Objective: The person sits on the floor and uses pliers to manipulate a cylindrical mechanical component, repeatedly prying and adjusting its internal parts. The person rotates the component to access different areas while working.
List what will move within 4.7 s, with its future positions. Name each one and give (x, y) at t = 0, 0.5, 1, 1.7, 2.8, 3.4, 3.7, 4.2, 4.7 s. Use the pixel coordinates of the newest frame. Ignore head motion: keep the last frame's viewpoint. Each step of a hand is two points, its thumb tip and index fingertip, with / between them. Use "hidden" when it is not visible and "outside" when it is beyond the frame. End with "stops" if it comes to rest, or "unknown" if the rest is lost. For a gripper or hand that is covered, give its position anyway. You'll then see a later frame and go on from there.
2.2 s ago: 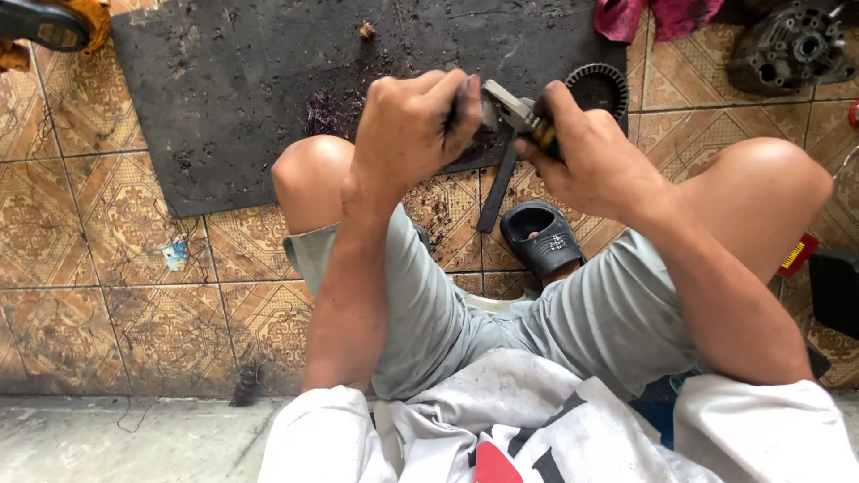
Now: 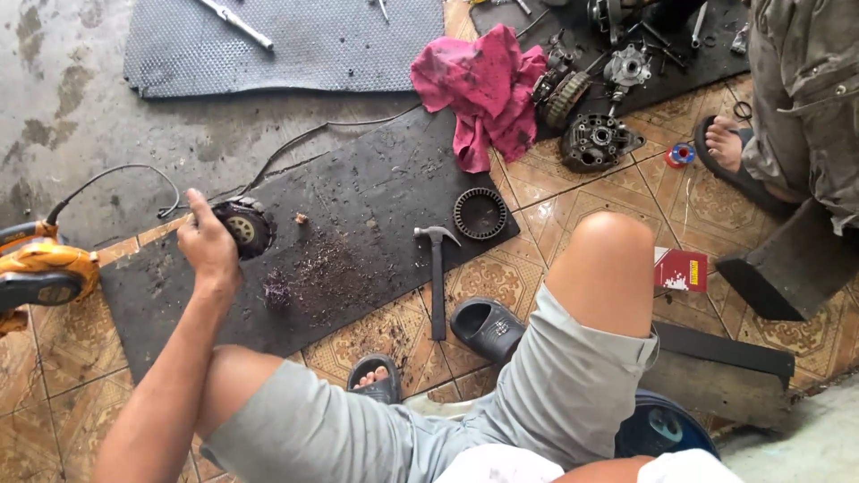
round motor stator with copper windings: (242, 228) (259, 228) (270, 218) (328, 229) (350, 242) (386, 270) (367, 247) (368, 252) (371, 265)
pliers with yellow-green handles: hidden hidden hidden (456, 219) (422, 260) (444, 234) (464, 246) (441, 244) (440, 245)
left hand: (191, 192)/(222, 220) (216, 189)/(234, 235) (241, 190)/(241, 214) (343, 235)/(314, 228) (368, 244)/(335, 240) (394, 289)/(380, 255) (379, 257)/(357, 240) (386, 259)/(364, 247) (387, 264)/(370, 256)

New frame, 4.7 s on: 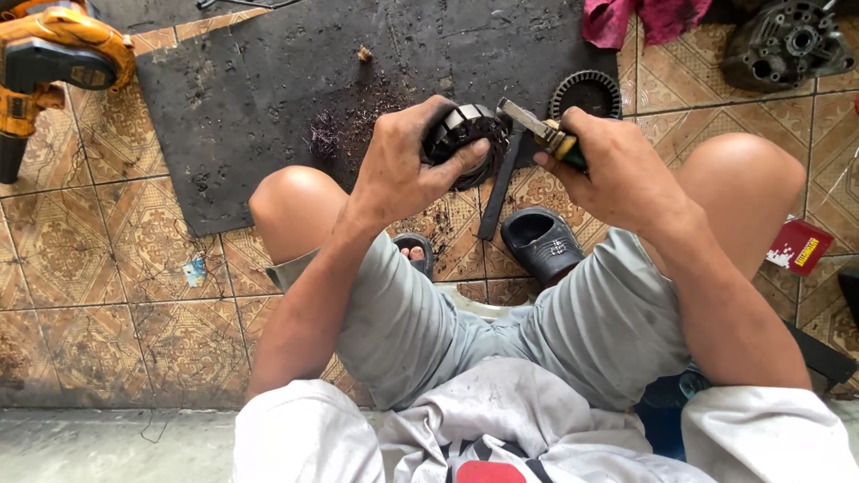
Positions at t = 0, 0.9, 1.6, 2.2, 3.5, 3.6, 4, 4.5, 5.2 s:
round motor stator with copper windings: (464, 141) (456, 93) (459, 85) (459, 91) (427, 117) (435, 120) (430, 126) (456, 126) (439, 92)
pliers with yellow-green handles: (550, 136) (582, 106) (541, 132) (545, 131) (510, 132) (504, 136) (502, 153) (562, 109) (518, 112)
left hand: (487, 146)/(465, 128) (445, 87)/(440, 72) (466, 101)/(427, 86) (469, 115)/(432, 94) (397, 58)/(428, 86) (403, 61)/(431, 80) (417, 74)/(439, 99) (444, 79)/(453, 109) (453, 70)/(420, 76)
right hand: (540, 159)/(574, 150) (553, 125)/(564, 132) (522, 156)/(524, 145) (520, 150)/(526, 149) (502, 152)/(513, 127) (496, 154)/(505, 127) (483, 180)/(489, 175) (539, 150)/(535, 149) (508, 133)/(536, 132)

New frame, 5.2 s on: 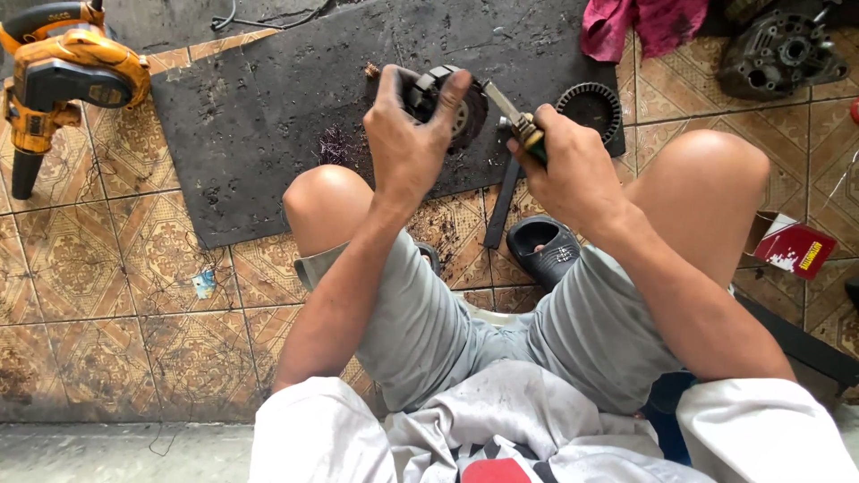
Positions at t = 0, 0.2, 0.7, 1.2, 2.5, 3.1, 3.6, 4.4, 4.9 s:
round motor stator with copper windings: (448, 107) (449, 108) (462, 105) (446, 125) (442, 93) (419, 106) (424, 104) (417, 97) (427, 99)
pliers with yellow-green handles: (522, 125) (521, 126) (536, 116) (607, 83) (554, 104) (529, 106) (558, 82) (552, 93) (537, 118)
left hand: (462, 87)/(430, 92) (471, 89)/(430, 94) (463, 99)/(433, 93) (398, 66)/(453, 96) (460, 105)/(407, 69) (415, 115)/(383, 78) (421, 113)/(391, 74) (424, 102)/(387, 77) (439, 114)/(391, 80)
right hand: (513, 145)/(540, 143) (513, 142)/(538, 141) (515, 138)/(523, 141) (579, 94)/(590, 90) (538, 132)/(553, 113) (517, 122)/(537, 87) (532, 107)/(561, 107) (533, 118)/(549, 105) (525, 145)/(539, 117)

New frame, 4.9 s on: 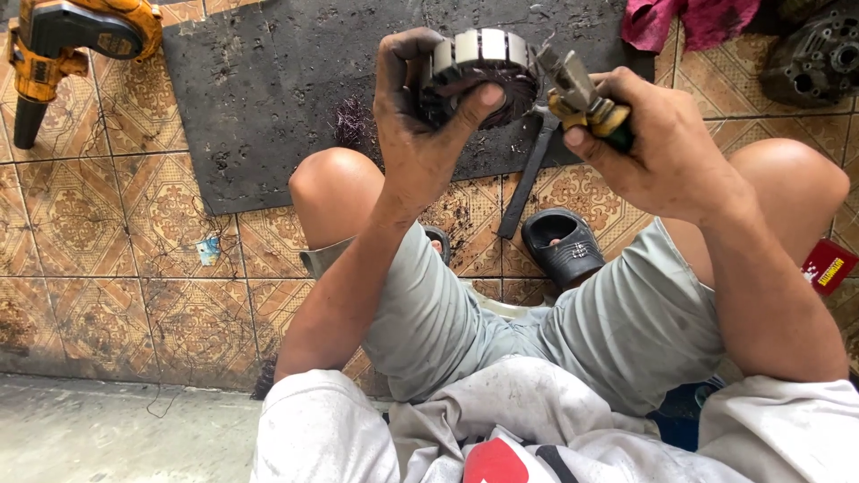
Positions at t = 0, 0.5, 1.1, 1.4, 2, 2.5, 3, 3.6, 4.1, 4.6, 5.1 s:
round motor stator with copper windings: (481, 76) (482, 90) (497, 106) (480, 88) (480, 87) (463, 60) (430, 67) (445, 90) (444, 85) (448, 86) (441, 57)
pliers with yellow-green handles: (588, 107) (588, 108) (596, 105) (598, 99) (589, 117) (551, 140) (594, 89) (606, 84) (567, 148) (577, 142) (589, 119)
left hand: (492, 94)/(442, 52) (501, 115)/(445, 71) (502, 127)/(482, 103) (506, 111)/(449, 76) (497, 109)/(439, 67) (482, 75)/(427, 51) (460, 91)/(413, 69) (482, 122)/(470, 153) (477, 116)/(473, 141) (492, 117)/(482, 146) (464, 83)/(409, 59)
right hand: (571, 135)/(589, 106) (572, 136)/(587, 97) (577, 128)/(606, 101) (564, 131)/(613, 108) (560, 147)/(612, 125) (526, 161)/(532, 159) (585, 81)/(574, 96) (595, 97)/(575, 101) (548, 185)/(571, 166) (553, 173)/(574, 149) (568, 147)/(584, 134)

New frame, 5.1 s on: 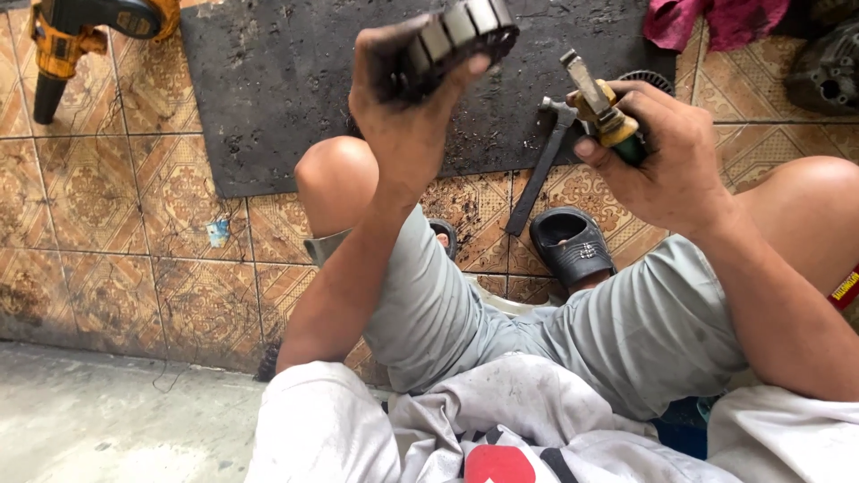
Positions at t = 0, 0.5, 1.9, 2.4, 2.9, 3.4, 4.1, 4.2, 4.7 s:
round motor stator with copper windings: (454, 43) (471, 56) (492, 72) (484, 70) (528, 109) (486, 140) (493, 133) (491, 130) (525, 144)
pliers with yellow-green handles: (601, 114) (578, 130) (583, 133) (576, 123) (610, 107) (624, 104) (590, 120) (592, 122) (632, 99)
left hand: (475, 70)/(421, 44) (486, 80)/(440, 35) (512, 90)/(471, 45) (519, 75)/(471, 46) (555, 125)/(525, 95) (509, 127)/(504, 98) (521, 120)/(496, 52) (526, 124)/(492, 53) (550, 174)/(533, 108)
right hand: (578, 142)/(596, 129) (574, 165)/(574, 168) (595, 167)/(554, 159) (569, 148)/(556, 152) (586, 129)/(634, 167) (600, 134)/(622, 87) (576, 150)/(603, 103) (572, 151)/(607, 107) (608, 127)/(608, 116)

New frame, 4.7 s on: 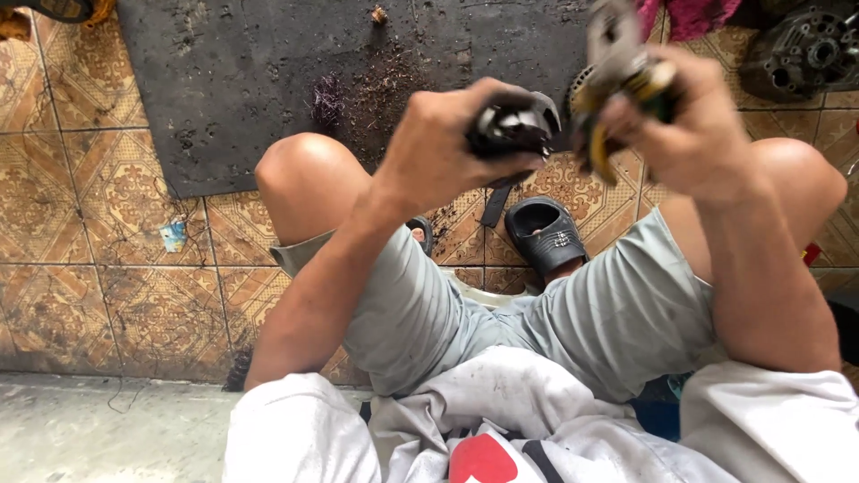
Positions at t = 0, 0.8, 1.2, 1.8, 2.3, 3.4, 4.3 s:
round motor stator with copper windings: (513, 131) (477, 115) (475, 112) (476, 123) (482, 90) (465, 44) (486, 67)
pliers with yellow-green handles: (620, 83) (569, 111) (567, 149) (563, 139) (580, 125) (647, 88) (585, 72)
left hand: (539, 162)/(521, 93) (518, 113)/(483, 65) (511, 135)/(478, 74) (509, 147)/(483, 79) (519, 110)/(487, 32) (454, 53)/(437, 11) (471, 50)/(455, 24)
right hand: (597, 113)/(595, 102) (560, 141)/(592, 116) (564, 176)/(573, 179) (569, 164)/(557, 170) (566, 155)/(583, 154) (621, 132)/(613, 111) (573, 93)/(598, 49)

